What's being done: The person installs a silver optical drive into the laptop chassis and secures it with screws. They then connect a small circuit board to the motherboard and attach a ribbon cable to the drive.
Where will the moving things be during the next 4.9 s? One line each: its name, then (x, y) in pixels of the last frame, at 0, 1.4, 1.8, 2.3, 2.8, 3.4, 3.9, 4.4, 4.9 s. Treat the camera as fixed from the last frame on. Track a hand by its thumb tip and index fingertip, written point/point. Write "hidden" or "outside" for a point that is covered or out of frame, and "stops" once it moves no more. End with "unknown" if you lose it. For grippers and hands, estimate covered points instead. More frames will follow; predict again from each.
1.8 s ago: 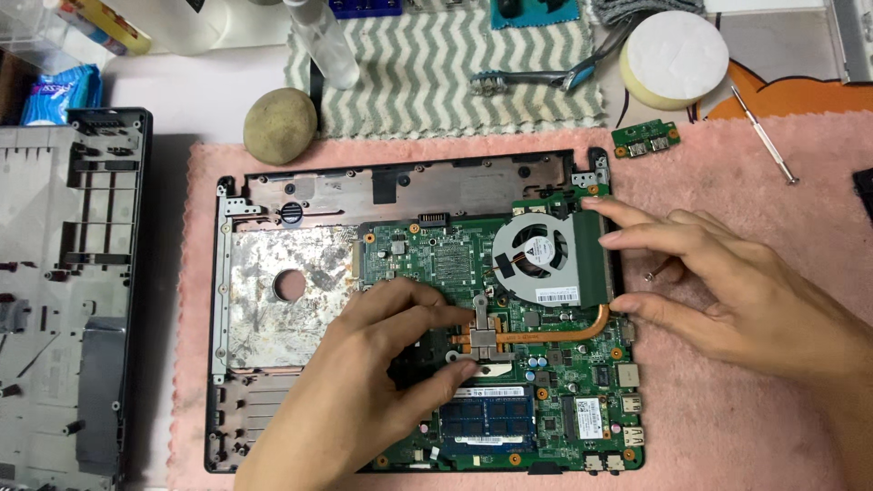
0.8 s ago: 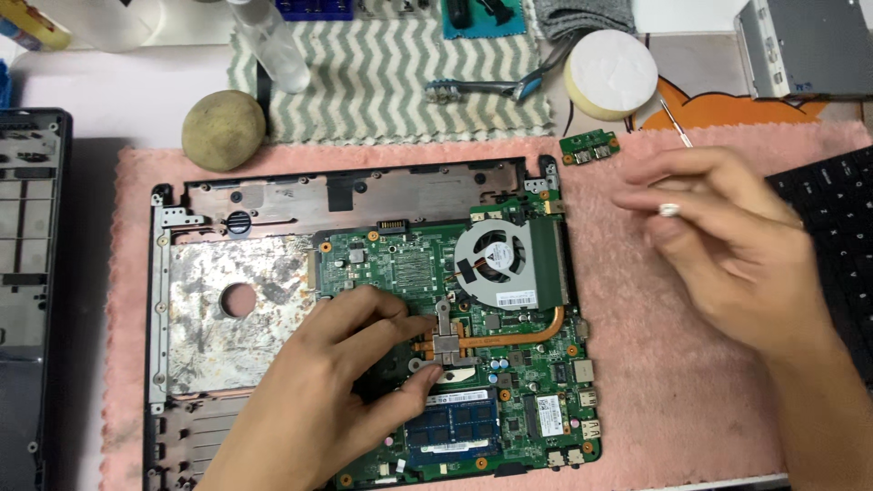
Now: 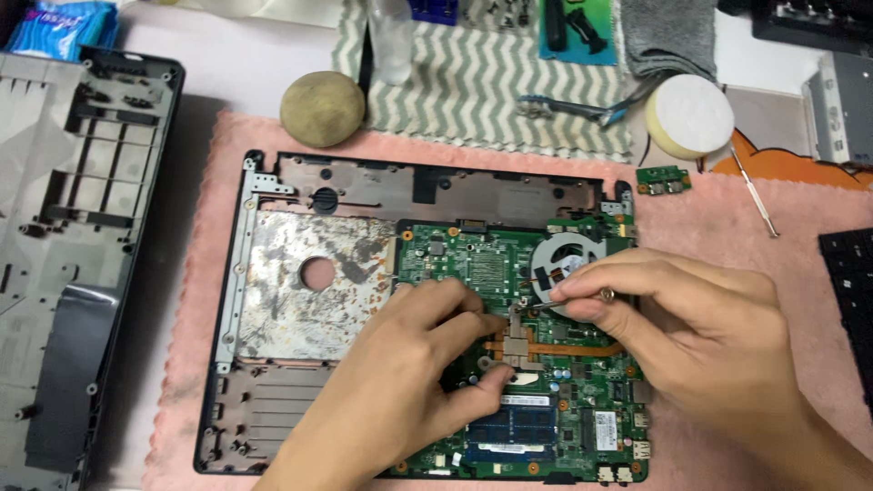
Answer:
small metal precision screwdriver: (573, 300) (510, 314) (519, 305) (520, 320) hidden hidden hidden hidden hidden
left hand: (507, 377)/(499, 343) (468, 387)/(459, 345) (435, 372)/(428, 343) (469, 397)/(471, 370) (472, 381)/(476, 375) (475, 372)/(476, 364) (485, 386)/(485, 361) (480, 363)/(476, 361) (474, 362)/(476, 359)
right hand: (572, 306)/(564, 295) (519, 325)/(585, 332) (550, 301)/(568, 323) (538, 315)/(576, 334) (557, 366)/(545, 406) (536, 370)/(551, 424) (524, 372)/(535, 407) (534, 368)/(516, 372) (472, 390)/(546, 383)

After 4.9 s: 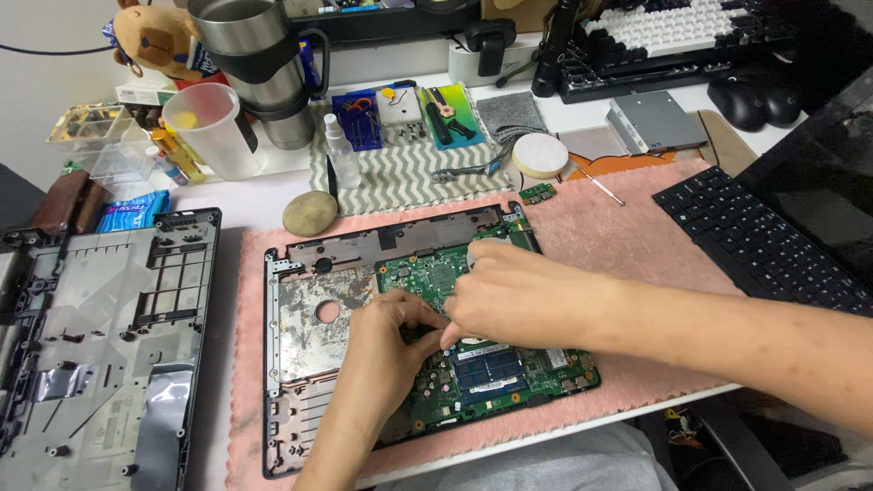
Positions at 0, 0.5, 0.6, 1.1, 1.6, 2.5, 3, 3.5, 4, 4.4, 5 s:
left hand: (449, 343)/(448, 337) (449, 345)/(442, 336) (453, 342)/(440, 335) (453, 339)/(448, 335) (460, 344)/(457, 338) (439, 372)/(487, 328) stops
right hand: (449, 352)/(493, 327) (445, 354)/(473, 330) (474, 314)/(466, 331) (445, 334)/(465, 328) (500, 319)/(528, 319) (505, 316)/(528, 326) (488, 332)/(529, 316) (491, 315)/(517, 316) (487, 318)/(514, 317) (482, 320)/(519, 323) (497, 333)/(530, 329)

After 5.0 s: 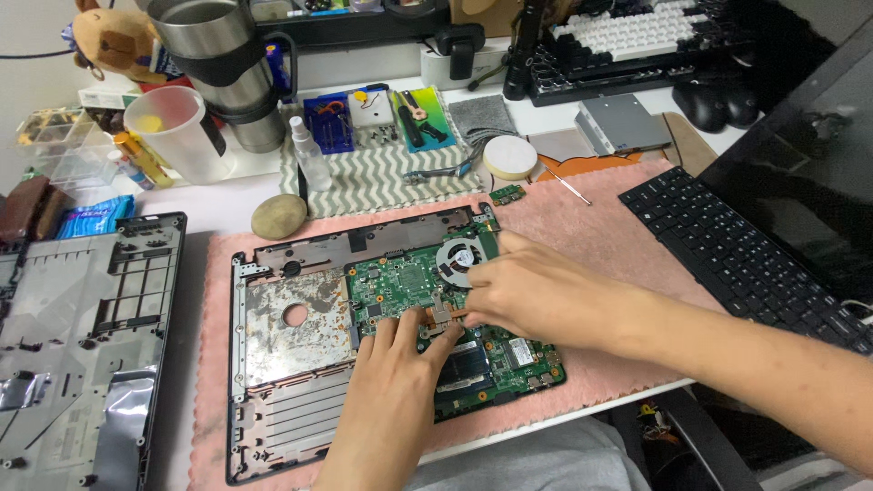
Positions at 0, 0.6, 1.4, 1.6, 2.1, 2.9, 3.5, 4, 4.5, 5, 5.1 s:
small metal precision screwdriver: hidden (487, 169) (399, 118) (398, 125) (378, 127) (544, 269) (553, 263) (563, 282) (569, 282) (572, 255) (572, 249)
left hand: (416, 375)/(459, 326) (422, 354)/(436, 335) (396, 296)/(393, 278) (394, 295)/(394, 277) (393, 299)/(395, 275) (500, 262)/(500, 261) (495, 275)/(503, 277) (527, 298)/(525, 297) (533, 299)/(533, 300) (533, 284)/(534, 285) (528, 281)/(531, 282)
right hand: (467, 331)/(500, 326) (503, 181)/(480, 166) (388, 131)/(392, 131) (384, 136)/(395, 135) (389, 132)/(386, 132) (514, 272)/(514, 292) (570, 281)/(534, 263) (569, 299)/(558, 294) (576, 298)/(564, 289) (564, 271)/(574, 246) (578, 260)/(565, 226)

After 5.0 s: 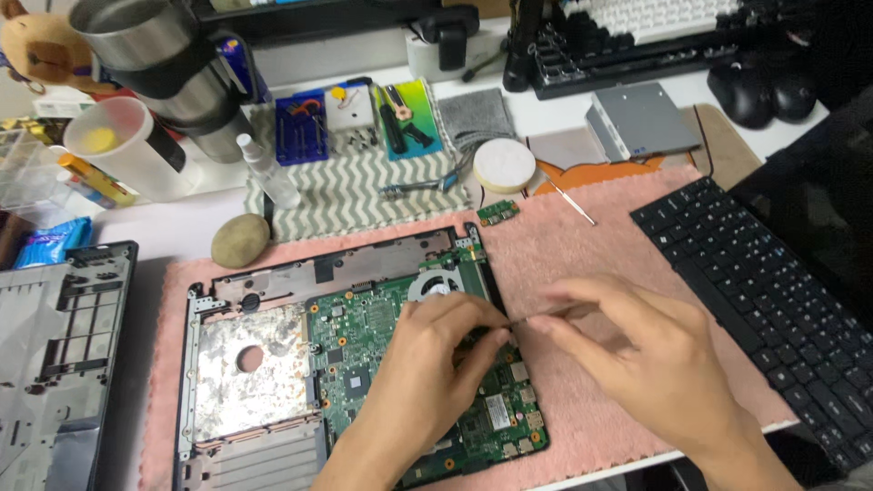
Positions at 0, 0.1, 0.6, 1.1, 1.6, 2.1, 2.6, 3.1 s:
small metal precision screwdriver: (548, 314) (547, 309) (540, 306) (517, 315) (506, 314) hidden hidden hidden
left hand: (504, 341)/(506, 341) (499, 335)/(504, 334) (500, 345)/(518, 327) (498, 347)/(509, 329) (497, 347)/(508, 328) (497, 351)/(496, 313) (497, 353)/(497, 321) (498, 357)/(500, 320)
right hand: (539, 332)/(550, 303) (554, 321)/(539, 280) (536, 320)/(538, 300) (524, 327)/(519, 306) (515, 330)/(511, 308) (501, 315)/(526, 309) (509, 334)/(507, 308) (513, 333)/(508, 312)

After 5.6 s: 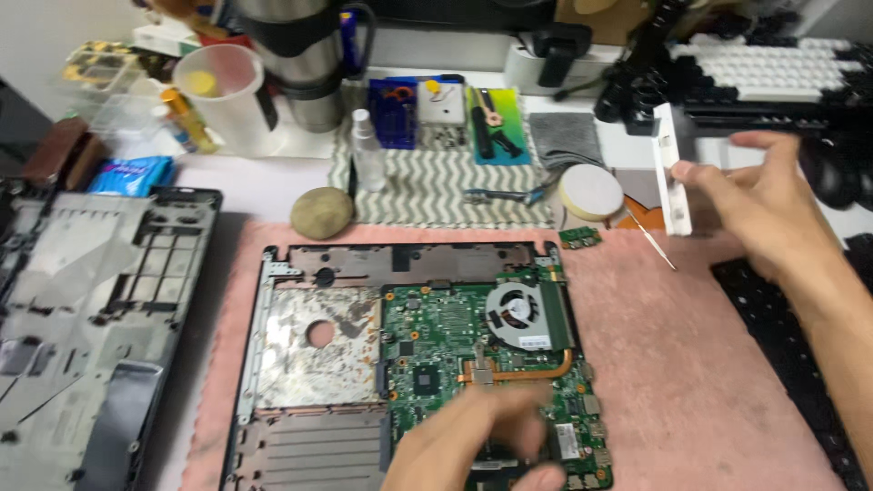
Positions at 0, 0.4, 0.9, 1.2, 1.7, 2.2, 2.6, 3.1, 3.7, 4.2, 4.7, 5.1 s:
small metal precision screwdriver: hidden hidden (516, 152) (487, 115) (470, 116) (464, 96) (451, 249) (425, 287) (431, 324) (459, 267) (421, 298) (394, 311)
silver optical drive: (696, 169) (372, 300) (301, 333) (309, 312) (321, 317) (315, 311) (314, 308) (311, 309) (310, 309) (278, 316) (303, 320) (304, 320)
left hand: (560, 456)/(537, 363) (376, 355)/(361, 327) (244, 329)/(269, 304) (231, 321)/(262, 275) (274, 319)/(293, 308) (271, 314)/(300, 300) (274, 311)/(318, 297) (276, 310)/(317, 295) (277, 307)/(317, 291) (250, 302)/(285, 285) (270, 313)/(277, 283) (270, 314)/(274, 279)
right hand: (679, 172)/(733, 151) (433, 318)/(446, 271) (494, 167)/(491, 166) (472, 125)/(476, 133) (456, 145)/(466, 145) (463, 123)/(471, 129) (426, 272)/(416, 267) (401, 305)/(399, 286) (405, 315)/(382, 273) (472, 272)/(449, 263) (433, 308)/(422, 302) (414, 316)/(405, 308)

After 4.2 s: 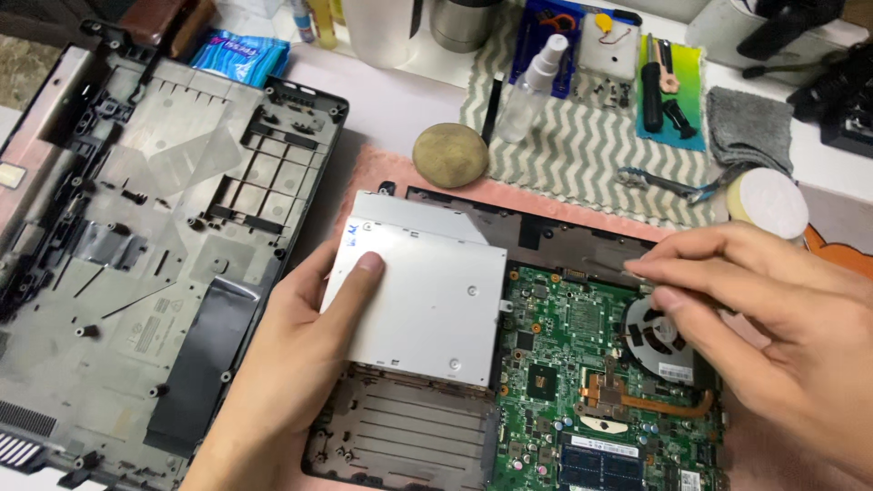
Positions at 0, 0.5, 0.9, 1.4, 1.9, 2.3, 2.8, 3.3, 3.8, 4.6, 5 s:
small metal precision screwdriver: (645, 284) (585, 310) (543, 314) (529, 317) hidden hidden hidden hidden hidden hidden hidden
silver optical drive: (416, 292) (428, 300) (429, 300) (426, 300) (429, 301) (430, 306) (439, 306) stops
left hand: (377, 261)/(404, 242) (392, 278)/(390, 235) (393, 278)/(389, 230) (394, 275)/(393, 229) (396, 281)/(374, 226) (406, 314)/(363, 228) (459, 408)/(443, 259) (459, 402)/(462, 302) (462, 398)/(468, 314) (459, 406)/(463, 317) (465, 406)/(465, 319)
right hand: (665, 297)/(629, 274) (602, 327)/(583, 313) (571, 328)/(554, 313) (552, 333)/(550, 321) (574, 320)/(579, 374) (581, 323)/(588, 375) (572, 326)/(576, 369) (564, 330)/(576, 371) (572, 334)/(582, 380) (555, 331)/(585, 386) (566, 332)/(578, 377)

